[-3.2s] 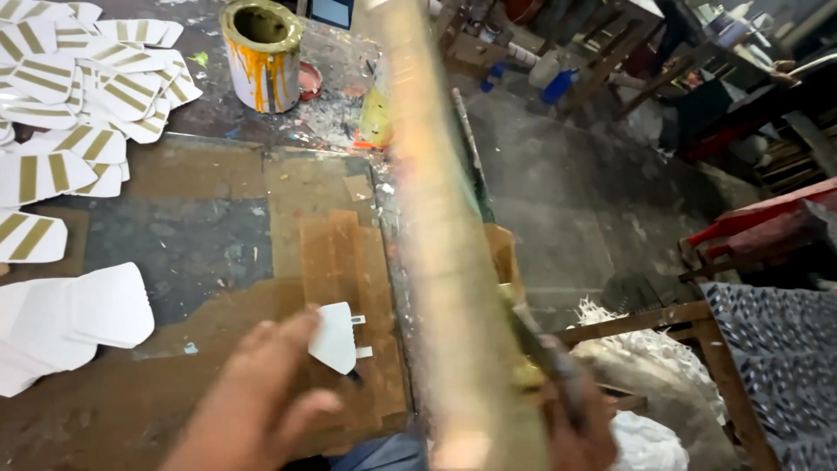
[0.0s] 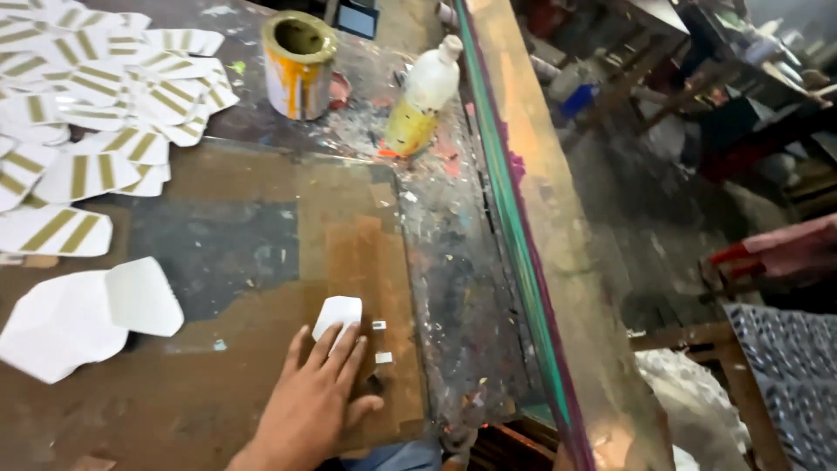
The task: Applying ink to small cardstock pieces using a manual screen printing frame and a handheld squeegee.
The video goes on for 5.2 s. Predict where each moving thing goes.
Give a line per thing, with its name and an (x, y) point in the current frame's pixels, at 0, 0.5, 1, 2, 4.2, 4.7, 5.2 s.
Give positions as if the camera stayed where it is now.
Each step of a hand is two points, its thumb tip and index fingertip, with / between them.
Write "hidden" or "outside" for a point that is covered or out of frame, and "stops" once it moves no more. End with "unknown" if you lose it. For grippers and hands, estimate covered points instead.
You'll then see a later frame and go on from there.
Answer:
wooden screen printing frame with green mesh: hidden hidden (515, 265) (351, 295) hidden hidden (495, 260)
small handheld squeegee: hidden hidden (605, 372) (389, 386) hidden hidden (591, 384)
small white cardstock piece: (337, 321) (362, 337) (365, 334) hidden (151, 54) hidden hidden
small white cardstock piece: (144, 297) (144, 297) (144, 297) (144, 297) (142, 304) (339, 320) (363, 339)
left hand: (378, 399)/(355, 337) (403, 439)/(383, 358) (401, 431)/(382, 350) (169, 371)/(152, 346) (224, 364)/(160, 327) (383, 387)/(362, 321) (391, 428)/(367, 347)

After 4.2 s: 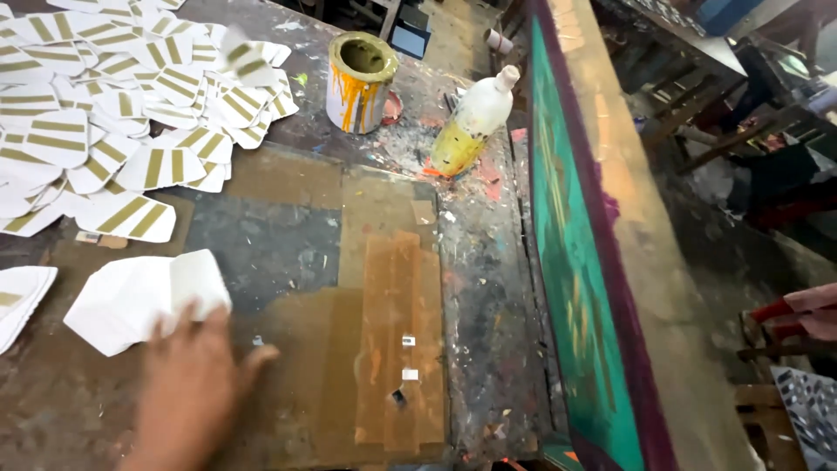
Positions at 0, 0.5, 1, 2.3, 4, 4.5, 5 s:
wooden screen printing frame with green mesh: hidden hidden (540, 283) (389, 301) hidden hidden (551, 278)
small handheld squeegee: hidden hidden (630, 423) (377, 404) hidden hidden (627, 413)
small white cardstock piece: (200, 285) (377, 323) (403, 345) hidden hidden hidden hidden
small white cardstock piece: hidden hidden hidden hidden (151, 287) (374, 324) (397, 339)
left hand: (268, 352)/(216, 309) (414, 395)/(399, 327) (422, 438)/(405, 353) (243, 374)/(202, 335) (163, 320)/(159, 311) (408, 398)/(393, 331) (410, 421)/(398, 345)

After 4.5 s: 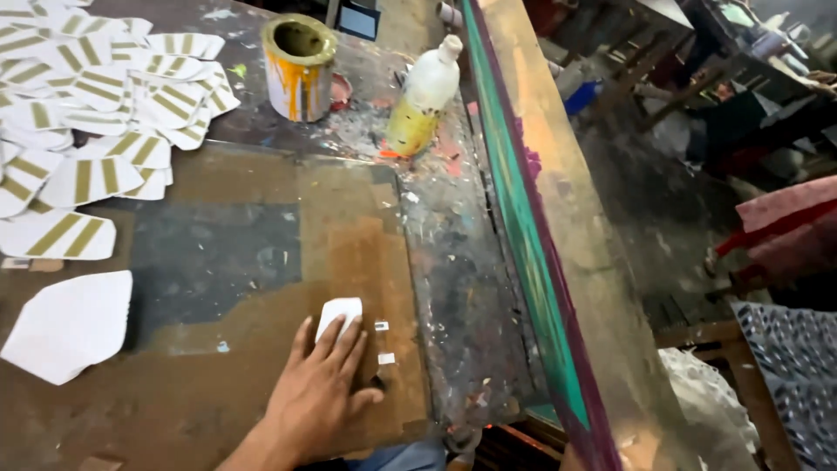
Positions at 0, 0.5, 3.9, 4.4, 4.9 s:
wooden screen printing frame with green mesh: hidden (513, 251) hidden hidden (531, 268)
small white cardstock piece: (340, 322) (363, 334) hidden hidden hidden
small white cardstock piece: hidden hidden hidden (350, 323) (371, 333)
left hand: (383, 391)/(361, 326) (384, 415)/(364, 340) unknown

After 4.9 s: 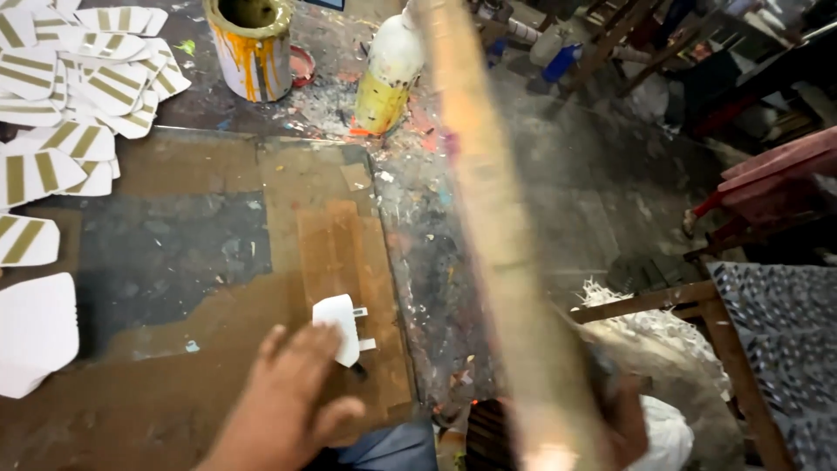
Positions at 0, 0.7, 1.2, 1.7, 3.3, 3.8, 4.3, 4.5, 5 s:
wooden screen printing frame with green mesh: (504, 249) (316, 296) (321, 298) (324, 294) hidden hidden (413, 250) (322, 270) (318, 297)
small handheld squeegee: hidden (348, 404) (318, 333) (337, 409) hidden hidden (527, 340) (409, 367) (337, 409)
small white cardstock piece: hidden hidden hidden hidden (51, 329) (310, 318) (321, 332) stops
left hand: (357, 412)/(332, 336) (137, 381)/(118, 359) (170, 397)/(112, 366) (164, 396)/(112, 360) (72, 376)/(60, 363) (359, 390)/(334, 326) (299, 406)/(275, 320) (65, 392)/(120, 330) (159, 397)/(111, 370)
right hand: (567, 456)/(579, 431) (371, 428)/(357, 399) (351, 363)/(324, 339) (373, 441)/(343, 414) unknown

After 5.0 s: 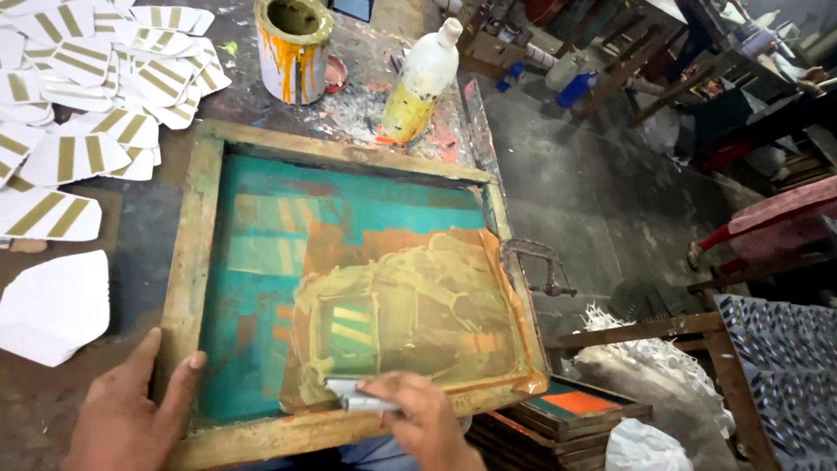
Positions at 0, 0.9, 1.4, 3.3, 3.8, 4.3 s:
wooden screen printing frame with green mesh: (347, 288) (350, 280) (449, 258) hidden (352, 267) (353, 227)
small handheld squeegee: (361, 394) (355, 389) (555, 370) hidden hidden hidden
left hand: (195, 365)/(152, 335) (188, 364)/(149, 330) (318, 329)/(319, 281) (82, 272)/(36, 255) (200, 364)/(150, 334) outside
right hand: (388, 420)/(364, 390) (386, 423)/(363, 395) (563, 392)/(575, 356) unknown

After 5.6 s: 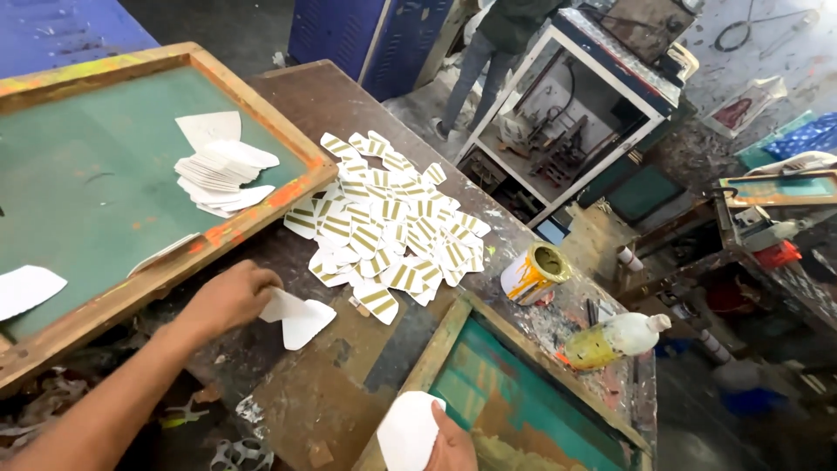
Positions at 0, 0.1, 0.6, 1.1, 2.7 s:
small stack of blank white cards: (296, 315) (288, 333) (314, 333) (385, 367) hidden
small bunch of gold-striped white cards: (409, 429) (417, 436) (416, 436) (389, 371) hidden
left hand: (266, 284)/(275, 274) (287, 305)/(297, 301) (311, 329)/(300, 316) (370, 376)/(374, 366) (236, 127)/(228, 102)
right hand: (437, 403)/(413, 397) (447, 407)/(419, 404) (448, 408)/(420, 402) (414, 359)/(389, 362) unknown

